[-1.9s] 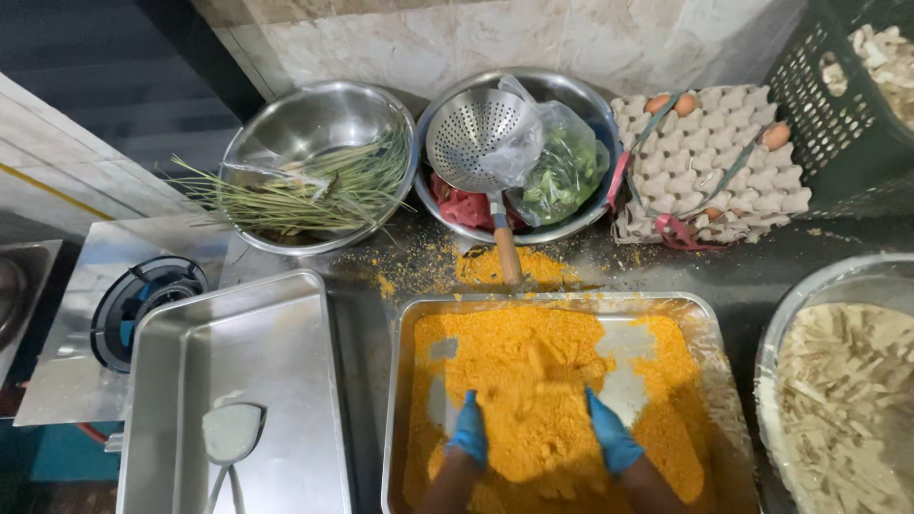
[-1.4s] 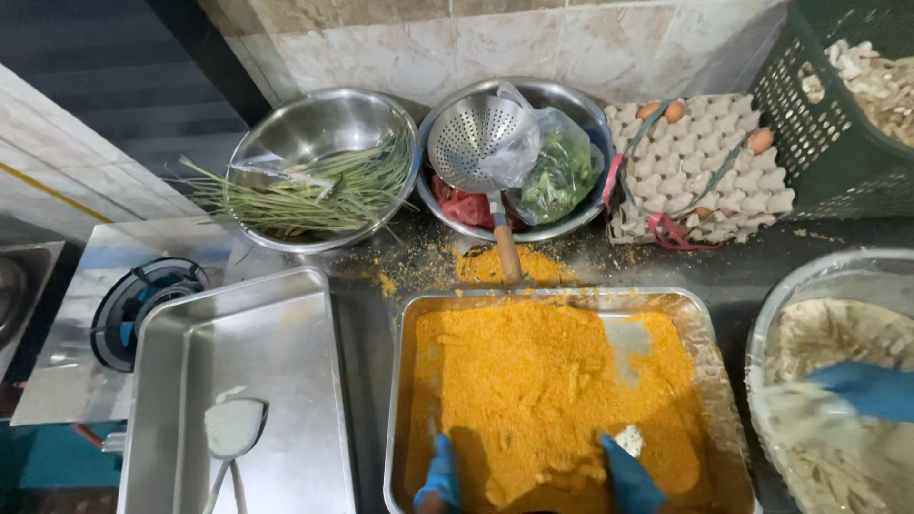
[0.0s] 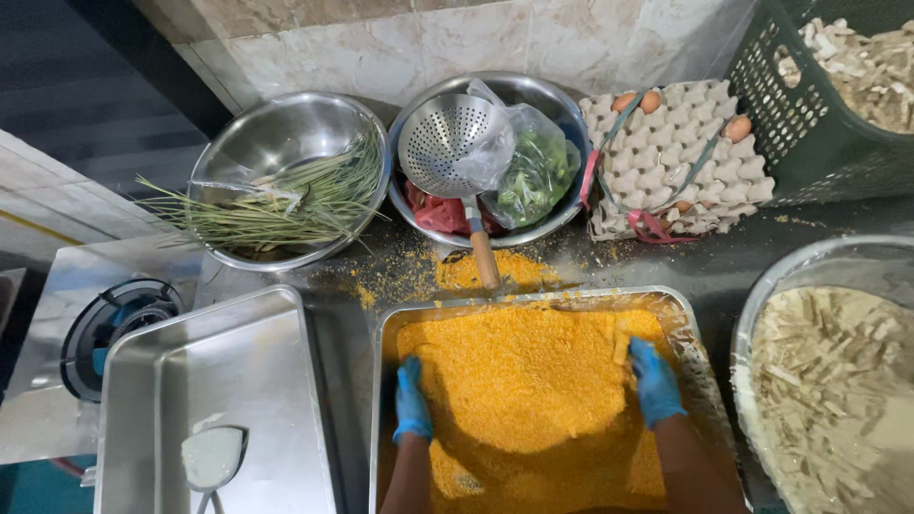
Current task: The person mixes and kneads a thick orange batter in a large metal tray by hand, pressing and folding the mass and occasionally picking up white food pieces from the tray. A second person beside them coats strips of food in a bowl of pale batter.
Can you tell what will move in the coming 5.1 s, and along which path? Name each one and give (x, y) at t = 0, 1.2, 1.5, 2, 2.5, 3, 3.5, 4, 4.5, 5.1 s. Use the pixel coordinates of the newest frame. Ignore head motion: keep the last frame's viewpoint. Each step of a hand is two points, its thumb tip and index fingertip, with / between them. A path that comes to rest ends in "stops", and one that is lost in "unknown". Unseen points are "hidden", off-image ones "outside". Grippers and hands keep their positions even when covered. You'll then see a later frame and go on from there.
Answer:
left hand: (405, 355)/(415, 345) (459, 428)/(498, 436) (486, 410)/(518, 406) (403, 339)/(410, 326) (441, 357)/(454, 361) (446, 366)/(466, 371) (480, 393)/(515, 392) (498, 421)/(538, 423) (404, 353)/(403, 343) (471, 384)/(465, 372)
right hand: (637, 325)/(621, 319) (589, 424)/(562, 435) (565, 396)/(532, 400) (619, 300)/(609, 295) (580, 347)/(566, 347) (586, 357)/(557, 366) (575, 377)/(543, 378) (557, 415)/(525, 423) (634, 302)/(630, 291) (565, 380)/(547, 352)

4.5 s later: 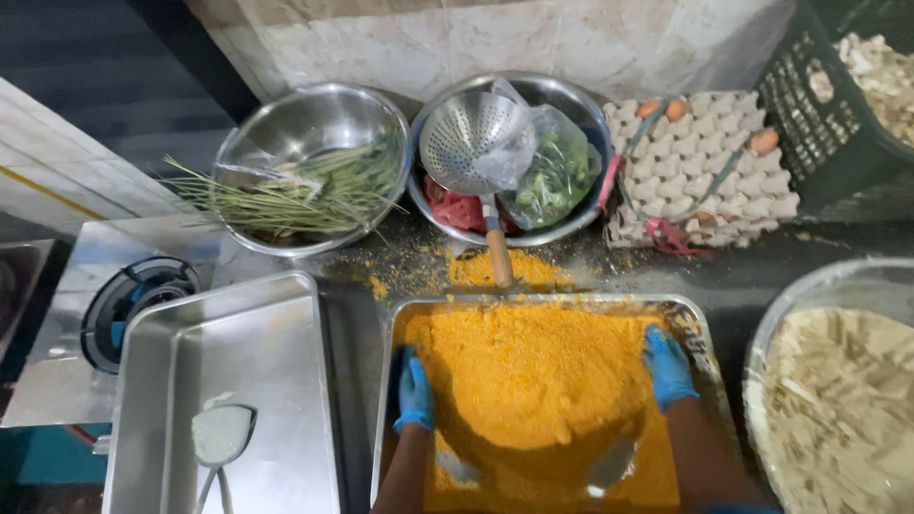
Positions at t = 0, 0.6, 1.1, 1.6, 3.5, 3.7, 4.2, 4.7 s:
left hand: (413, 346)/(411, 336) (477, 381)/(471, 369) (443, 366)/(433, 358) (450, 374)/(468, 384) (460, 363)/(449, 345) (420, 341)/(419, 329) (449, 363)/(456, 368) (448, 372)/(453, 384)
right hand: (647, 310)/(643, 299) (572, 384)/(556, 354) (611, 356)/(608, 346) (596, 373)/(572, 366) (661, 353)/(654, 343) (630, 310)/(618, 311) (593, 360)/(582, 350) (597, 372)/(576, 367)

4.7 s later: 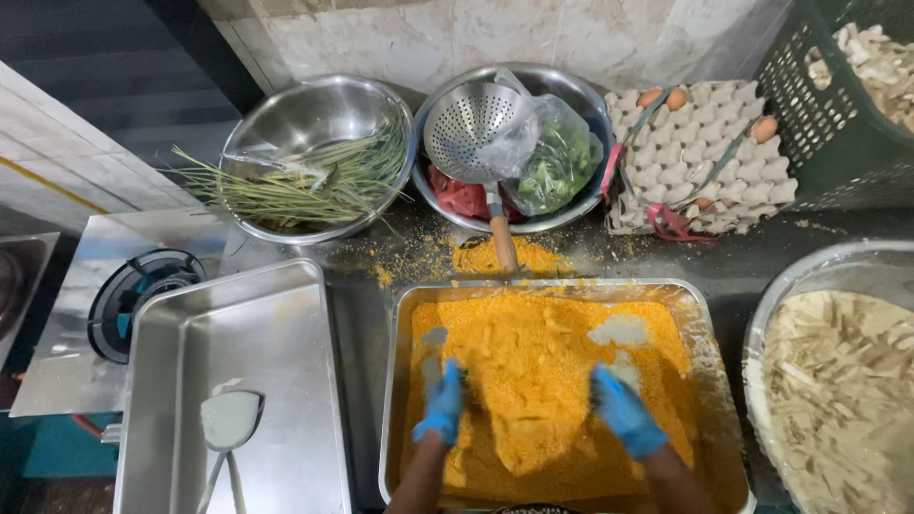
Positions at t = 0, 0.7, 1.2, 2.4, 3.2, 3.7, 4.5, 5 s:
left hand: (452, 359)/(457, 372) (445, 376)/(466, 382) (518, 397)/(555, 397) (450, 341)/(443, 329) (435, 364)/(437, 370) (488, 365)/(518, 369) (494, 394)/(532, 394) (541, 430)/(568, 439)
right hand: (598, 358)/(578, 354) (631, 368)/(599, 362) (540, 401)/(514, 392) (655, 323)/(646, 317) (630, 344)/(622, 344) (603, 363)/(571, 354) (556, 412)/(550, 392) (570, 416)/(538, 416)

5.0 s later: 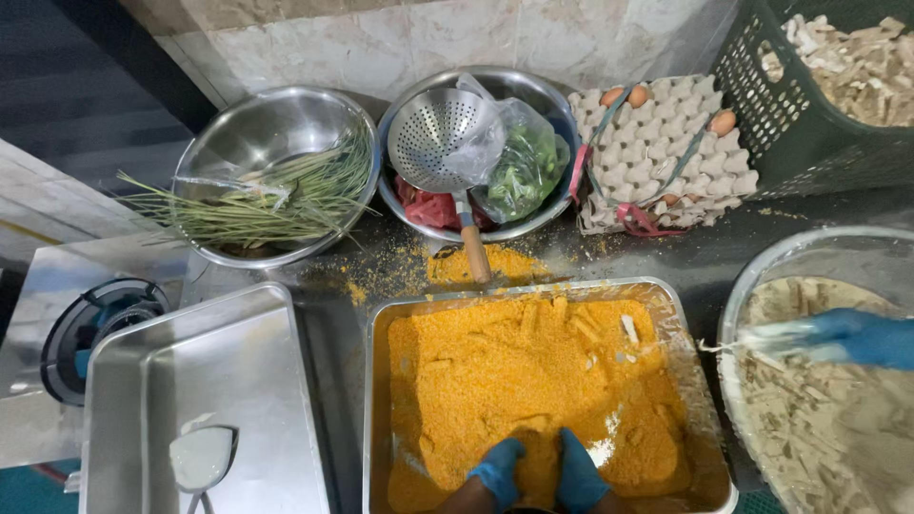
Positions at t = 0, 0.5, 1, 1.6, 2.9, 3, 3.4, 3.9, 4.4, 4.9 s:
crumb-coated food strip: hidden hidden hidden hidden hidden hidden hidden (522, 416) (526, 435) (493, 429)
crumb-coated food strip: hidden hidden hidden hidden (545, 330) (545, 330) (529, 328) (534, 416) (550, 432) (556, 440)
left hand: (529, 435)/(557, 441) (454, 391)/(442, 381) (464, 402)/(499, 398) (418, 355)/(409, 345) (417, 383)/(431, 390) (426, 389)/(434, 396) (423, 388)/(436, 392) (530, 418)/(521, 402) (514, 425)/(518, 412) (504, 441)/(494, 419)
right hand: (557, 419)/(525, 421) (641, 379)/(620, 380) (555, 395)/(516, 395) (651, 315)/(654, 304) (603, 356)/(603, 346) (577, 351)/(579, 329) (509, 332)/(511, 305) (537, 417)/(527, 394) (559, 419)/(545, 402) (543, 438)/(542, 416)

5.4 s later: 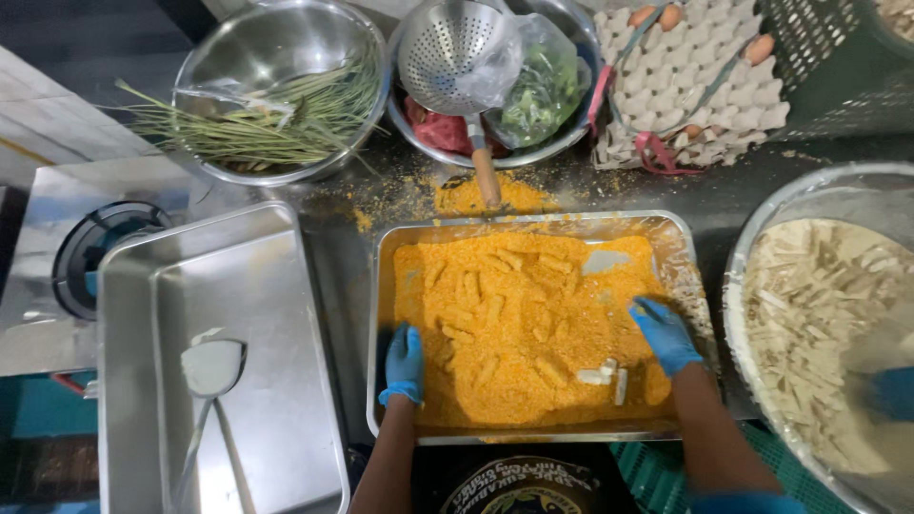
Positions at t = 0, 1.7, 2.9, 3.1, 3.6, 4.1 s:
orange breadcrumb mixture: (526, 331) (528, 332) (538, 332) (534, 327) (519, 309) (521, 316)
left hand: (415, 315)/(406, 309) (462, 394)/(469, 363) (523, 333)/(538, 326) (445, 318)/(455, 312) (452, 267)/(457, 277) (442, 249)/(454, 258)
right hand: (623, 296)/(625, 285) (577, 346)/(555, 354) (614, 328)/(582, 318) (636, 306)/(620, 299) (560, 259)/(550, 257) (559, 242)/(549, 242)

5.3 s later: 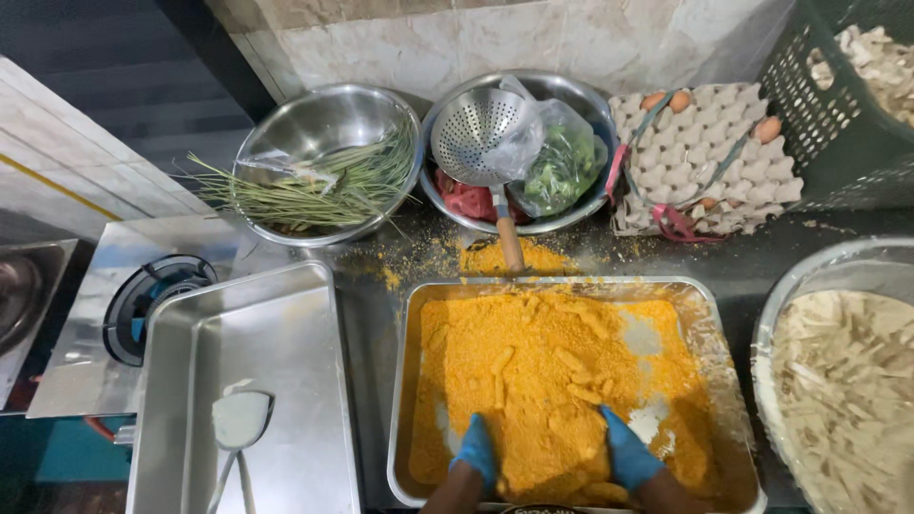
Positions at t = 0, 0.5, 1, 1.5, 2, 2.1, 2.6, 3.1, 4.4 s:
left hand: (480, 400)/(514, 413) (469, 413)/(505, 424) (449, 361)/(468, 364) (492, 306)/(496, 323) (475, 349)/(504, 349) (482, 343)/(513, 347) (476, 379)/(507, 379) (461, 401)/(493, 411) (474, 331)/(480, 336)
right hand: (587, 402)/(574, 399) (618, 405)/(600, 411) (632, 367)/(621, 363) (563, 307)/(560, 314) (591, 353)/(571, 356) (593, 348)/(568, 350) (597, 395)/(568, 389) (592, 427)/(570, 426) (597, 344)/(591, 347)

